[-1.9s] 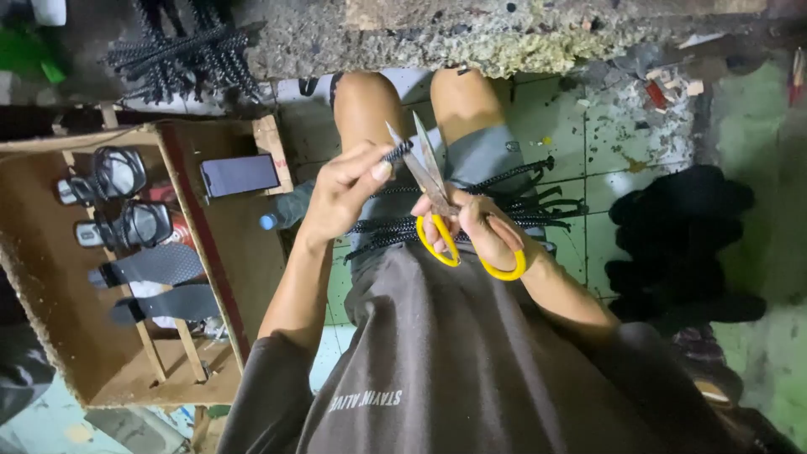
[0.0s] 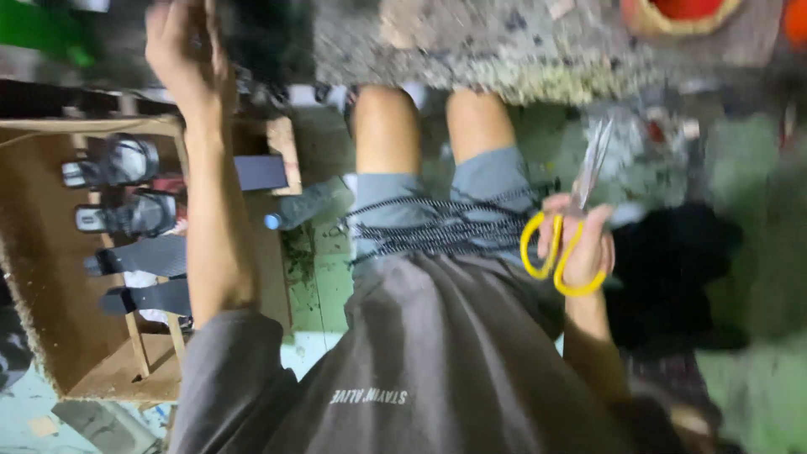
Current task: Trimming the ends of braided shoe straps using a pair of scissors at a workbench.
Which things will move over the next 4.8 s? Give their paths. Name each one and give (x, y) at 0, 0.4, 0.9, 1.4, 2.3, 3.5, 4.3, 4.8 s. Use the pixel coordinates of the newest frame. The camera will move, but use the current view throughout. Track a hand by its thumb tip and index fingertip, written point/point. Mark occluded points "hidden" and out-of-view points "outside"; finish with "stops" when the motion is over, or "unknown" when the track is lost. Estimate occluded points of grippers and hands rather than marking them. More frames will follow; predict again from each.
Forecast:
yellow-handled scissors: (575, 214) (585, 195) (529, 197) (620, 191) (557, 177) (494, 178) (507, 177) (506, 168)
black braided strap: hidden (469, 189) (483, 177) (488, 209) (397, 216) (451, 207) (451, 208) (461, 238)
right hand: (609, 210)/(546, 205) (562, 178)/(565, 164) (516, 188)/(496, 198) (609, 174)/(597, 199) (527, 176)/(522, 174) (488, 183)/(481, 180) (482, 173)/(484, 172) (486, 167)/(489, 165)

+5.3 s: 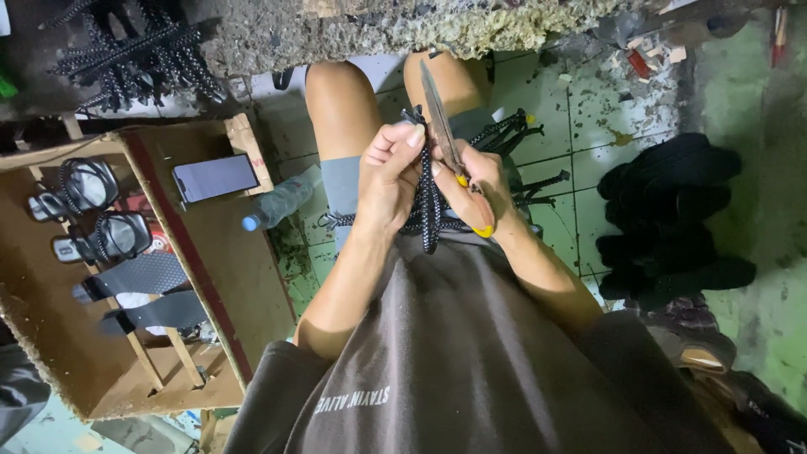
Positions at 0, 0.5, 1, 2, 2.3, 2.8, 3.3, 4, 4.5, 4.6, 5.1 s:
yellow-handled scissors: (454, 160) (447, 176) (439, 180) (426, 204) (425, 207) (419, 193) (456, 164) (409, 172) (451, 163) (468, 161) (504, 168)
black braided strap: (430, 221) (392, 187) (371, 149) (341, 150) (328, 150) (360, 177) (264, 130) (282, 120) (276, 117) (194, 30) hidden
left hand: (418, 134)/(416, 129) (359, 97)/(357, 81) (309, 88)/(307, 77) (342, 148)/(361, 136) (331, 147)/(351, 142) (364, 183)/(381, 167) (214, 98)/(232, 88) (222, 111)/(220, 74) (210, 79)/(204, 41) (197, 42)/(188, 13) outside
right hand: (436, 167)/(433, 166) (440, 177)/(424, 159) (415, 194)/(411, 173) (435, 215)/(397, 208) (431, 212)/(393, 208) (462, 173)/(383, 201) (473, 167)/(430, 184) (407, 179)/(394, 164) (456, 161)/(430, 173) (473, 159)/(444, 168) (515, 159)/(479, 170)

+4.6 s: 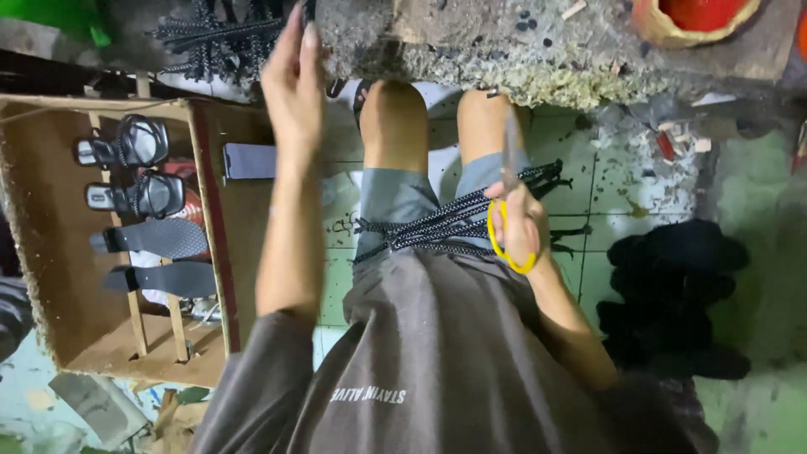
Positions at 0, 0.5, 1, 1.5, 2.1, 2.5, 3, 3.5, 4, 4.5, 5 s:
yellow-handled scissors: (511, 192) (542, 205) (581, 213) (528, 199) (603, 191) (614, 184) (497, 197) (480, 181) (471, 176) (542, 166) (539, 175)
black braided strap: hidden hidden hidden (463, 200) (489, 204) (467, 188) (427, 204) (454, 191) (452, 201) (469, 186) (478, 174)
left hand: (308, 35)/(304, 11) outside (392, 129)/(382, 144) (468, 194)/(469, 190) (454, 232)/(455, 226) (376, 204)/(378, 189) (397, 141)/(402, 126) (460, 157)/(457, 141) (463, 152)/(458, 137) (485, 141)/(479, 132) (491, 141)/(490, 130)
right hand: (517, 191)/(487, 194) (555, 199)/(517, 204) (575, 191)/(553, 216) (513, 193)/(512, 204) (576, 166)/(549, 207) (600, 168)/(579, 203) (479, 190)/(490, 179) (476, 194)/(464, 184) (469, 186)/(463, 167) (542, 167)/(516, 168) (531, 169)/(521, 172)

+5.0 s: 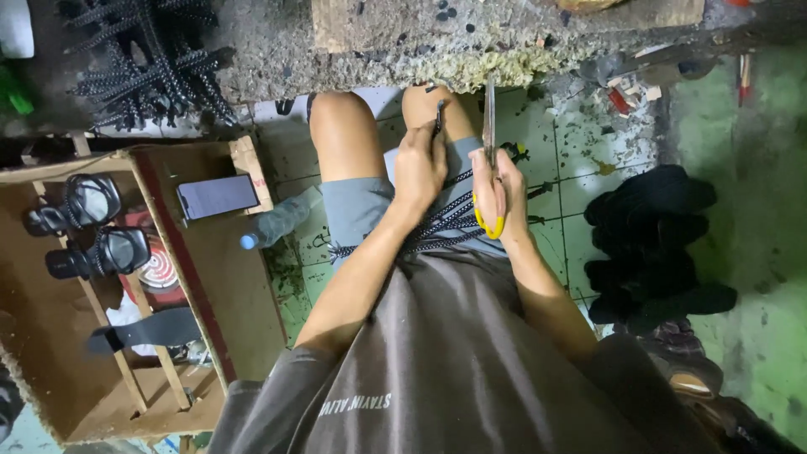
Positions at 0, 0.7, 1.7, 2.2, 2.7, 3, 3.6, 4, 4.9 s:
yellow-handled scissors: (489, 161) (455, 167) (449, 185) (457, 179) (441, 193) (433, 203) (446, 212) (418, 227) (416, 222)
black braided strap: (431, 170) (435, 196) (419, 173) (416, 172) (378, 177) (373, 176) (388, 218) (344, 174) (355, 205)
left hand: (437, 136)/(434, 124) (436, 148)/(438, 136) (403, 147)/(404, 120) (395, 136)/(395, 116) (326, 119)/(321, 104) (319, 122)/(320, 111) (396, 218)/(412, 205) (338, 169)/(357, 174) (362, 204)/(374, 184)
right hand: (479, 157)/(472, 161) (450, 172)/(447, 161) (427, 198)/(428, 202) (433, 188)/(434, 184) (416, 214)/(428, 200) (415, 209)/(425, 211) (428, 217)/(426, 212) (423, 228)/(385, 224) (434, 207)/(384, 230)

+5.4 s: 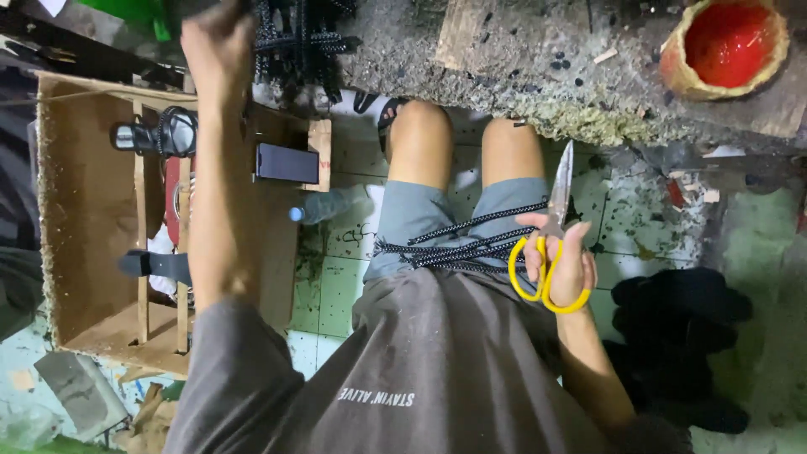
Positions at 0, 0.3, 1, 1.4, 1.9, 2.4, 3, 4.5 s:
yellow-handled scissors: (554, 231) (550, 237) (595, 230) (601, 212) (592, 226) (583, 225) (534, 211) (529, 211)
black braided strap: (473, 221) (473, 221) (504, 204) (525, 238) (512, 256) (484, 238) (490, 262) (502, 207)
left hand: (253, 29)/(248, 6) outside (493, 217)/(492, 212) (492, 264)/(508, 257) (456, 270)/(470, 265) (432, 165)/(437, 159) (511, 183)/(515, 179) (484, 155)/(495, 151)
right hand: (587, 225)/(518, 221) (586, 235)/(521, 223) (575, 211)/(568, 218) (587, 198)/(567, 202) (565, 237)/(576, 229) (557, 222)/(559, 213) (522, 217)/(507, 211) (503, 204)/(503, 209)

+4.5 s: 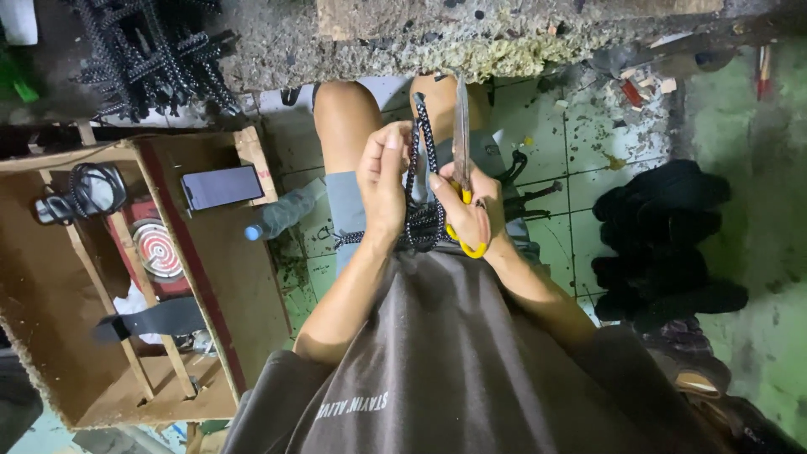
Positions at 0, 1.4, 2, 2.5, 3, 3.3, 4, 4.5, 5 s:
yellow-handled scissors: (463, 177) (440, 194) (433, 212) (416, 220) (413, 215) (428, 214) (491, 188) (569, 167) (520, 174)
black braided strap: (422, 189) (370, 155) (386, 221) (346, 175) (356, 195) (359, 199) (113, 37) hidden hidden
black braided strap: hidden hidden hidden hidden hidden hidden hidden (439, 204) (441, 176)
left hand: (396, 134)/(407, 125) (317, 110)/(320, 101) (401, 221)/(417, 206) (346, 177)/(354, 150) (364, 200)/(377, 176) (355, 207)/(370, 187) (144, 54)/(138, 31) (254, 140)/(265, 149) (426, 191)/(430, 186)
right hand: (434, 178)/(438, 182) (415, 210)/(424, 201) (420, 222)/(420, 213) (424, 220)/(390, 225) (430, 203)/(385, 219) (437, 199)/(413, 219) (517, 181)/(467, 196) (598, 162)/(541, 165) (511, 164)/(499, 178)

